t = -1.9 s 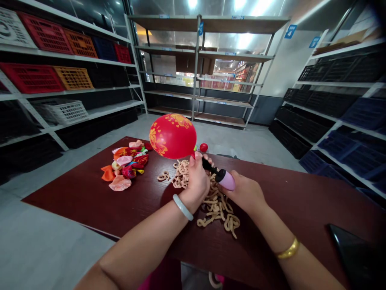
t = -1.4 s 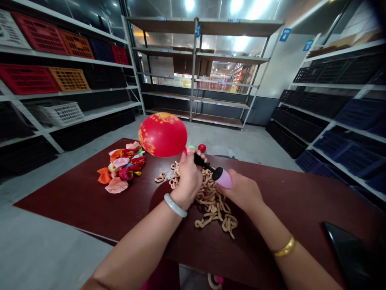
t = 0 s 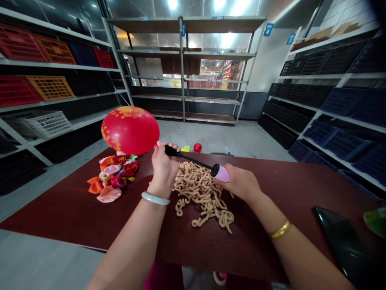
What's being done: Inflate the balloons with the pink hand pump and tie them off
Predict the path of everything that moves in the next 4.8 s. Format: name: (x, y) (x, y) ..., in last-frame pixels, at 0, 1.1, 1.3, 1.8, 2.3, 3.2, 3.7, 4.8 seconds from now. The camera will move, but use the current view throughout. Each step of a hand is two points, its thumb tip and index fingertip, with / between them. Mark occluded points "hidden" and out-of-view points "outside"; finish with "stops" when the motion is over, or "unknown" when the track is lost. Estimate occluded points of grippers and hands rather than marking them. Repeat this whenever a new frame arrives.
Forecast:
red balloon with gold print: (130, 130) (140, 131) (127, 140) (163, 133) (130, 135) (155, 148) (133, 144) (132, 148)
left hand: (164, 140)/(165, 145) (172, 142)/(174, 148) (161, 141)/(164, 146) (193, 152)/(196, 159) (160, 142)/(165, 147) (194, 151)/(195, 157) (168, 144)/(171, 149) (165, 141)/(169, 147)
right hand: (218, 180)/(223, 169) (215, 181)/(221, 170) (221, 180)/(226, 172) (213, 186)/(220, 178) (217, 183)/(224, 174) (212, 183)/(219, 176) (221, 181)/(227, 175) (219, 182)/(226, 174)

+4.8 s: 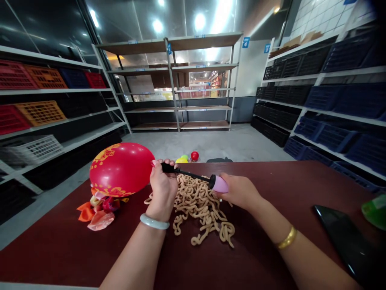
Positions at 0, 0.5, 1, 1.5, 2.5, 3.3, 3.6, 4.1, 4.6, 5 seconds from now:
red balloon with gold print: (122, 169) (156, 157) (115, 157) (148, 160) (129, 173) (109, 160) (119, 171) (146, 162) (104, 157) (140, 174)
left hand: (157, 157)/(161, 162) (190, 167)/(191, 172) (155, 157)/(158, 161) (190, 166)/(189, 171) (169, 160)/(173, 164) (153, 157)/(158, 161) (157, 159)/(161, 163) (190, 168)/(190, 172) (149, 157)/(154, 161) (186, 166)/(188, 170)

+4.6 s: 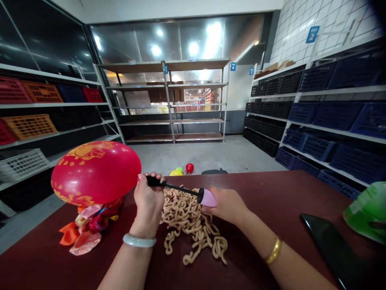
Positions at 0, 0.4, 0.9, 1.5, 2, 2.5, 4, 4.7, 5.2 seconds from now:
red balloon with gold print: (96, 173) (132, 189) (141, 185) (135, 169) (162, 153) (158, 157) (121, 158) (130, 161) (171, 152)
pink hand pump: (209, 198) (206, 201) (206, 204) (211, 201) (234, 193) (249, 202) stops
left hand: (142, 172)/(147, 176) (178, 180)/(180, 184) (182, 181)/(184, 185) (166, 176)/(169, 180) (166, 181)/(166, 190) (176, 178)/(176, 185) (150, 170)/(155, 172) (148, 171)/(154, 176) (175, 176)/(177, 178)
right hand: (204, 208)/(211, 197) (202, 210)/(210, 199) (207, 210)/(199, 192) (211, 206)/(206, 190) (235, 197)/(232, 187) (214, 185)/(211, 185) (187, 188)/(188, 188) (186, 158)/(189, 160) (176, 181)/(176, 184)

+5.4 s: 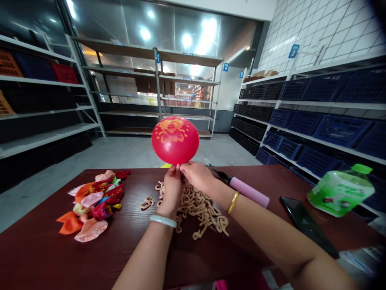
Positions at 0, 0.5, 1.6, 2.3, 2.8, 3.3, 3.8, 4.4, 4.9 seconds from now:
red balloon with gold print: (175, 140) (174, 142) (184, 137) (197, 145) (195, 146) (192, 142) (196, 143) (193, 142) (188, 138)
tan balloon tie: (186, 165) (181, 167) (178, 166) (191, 174) (196, 174) stops
left hand: (182, 165)/(183, 167) (180, 165)/(180, 168) (184, 167)/(179, 168) (193, 170)/(196, 173) (194, 174)/(197, 174) (196, 172)/(198, 173) stops
right hand: (182, 170)/(182, 172) (180, 165)/(180, 168) (182, 165)/(180, 167) (197, 173)/(193, 177) (198, 173)/(198, 174) (201, 172)/(199, 174) (202, 173)/(202, 174) stops

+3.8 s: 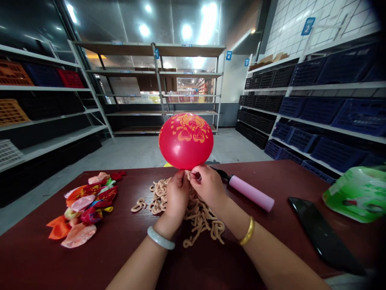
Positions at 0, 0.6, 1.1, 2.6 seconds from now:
red balloon with gold print: (186, 141) (182, 140) (175, 136) (180, 138)

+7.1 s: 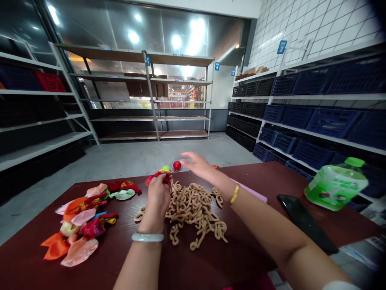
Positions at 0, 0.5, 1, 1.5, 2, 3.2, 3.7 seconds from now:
pink hand pump: (245, 188) (235, 188) (205, 192) (208, 192) (212, 190) (212, 190) (207, 190)
red balloon: (156, 177) (159, 179) (159, 181) (166, 182) (175, 185) (173, 183) (124, 183)
left hand: (166, 173)/(165, 173) (158, 174)/(163, 171) (161, 174)/(166, 172) (175, 172)/(180, 172) (189, 176)/(191, 176) (185, 175)/(187, 176) (145, 174)/(151, 176)
right hand: (174, 162)/(173, 158) (230, 190)/(230, 181) (203, 198)/(199, 183) (205, 197)/(202, 181) (207, 197)/(203, 181) stops

